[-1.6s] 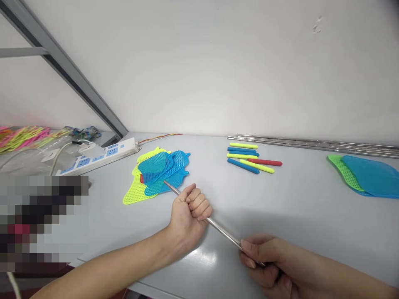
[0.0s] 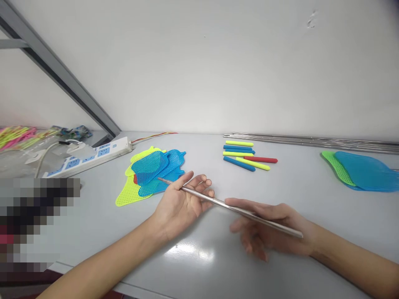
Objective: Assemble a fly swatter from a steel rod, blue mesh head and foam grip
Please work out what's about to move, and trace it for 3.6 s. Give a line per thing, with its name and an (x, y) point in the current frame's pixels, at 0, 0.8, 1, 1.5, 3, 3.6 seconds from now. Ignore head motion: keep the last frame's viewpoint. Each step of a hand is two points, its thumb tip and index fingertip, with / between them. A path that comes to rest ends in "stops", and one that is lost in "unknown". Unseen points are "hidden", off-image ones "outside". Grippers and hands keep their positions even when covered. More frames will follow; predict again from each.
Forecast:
steel rod: (229, 207) (243, 197) (242, 201) (246, 224) (249, 241) (240, 233)
left hand: (196, 175)/(201, 179) (206, 178)/(222, 187) (210, 181)/(231, 195) (221, 213)/(225, 242) (235, 230)/(230, 266) (233, 243)/(218, 253)
right hand: (252, 209)/(226, 203) (263, 202)/(240, 188) (259, 193)/(235, 194) (260, 205)/(242, 248) (253, 226)/(251, 277) (253, 215)/(260, 246)

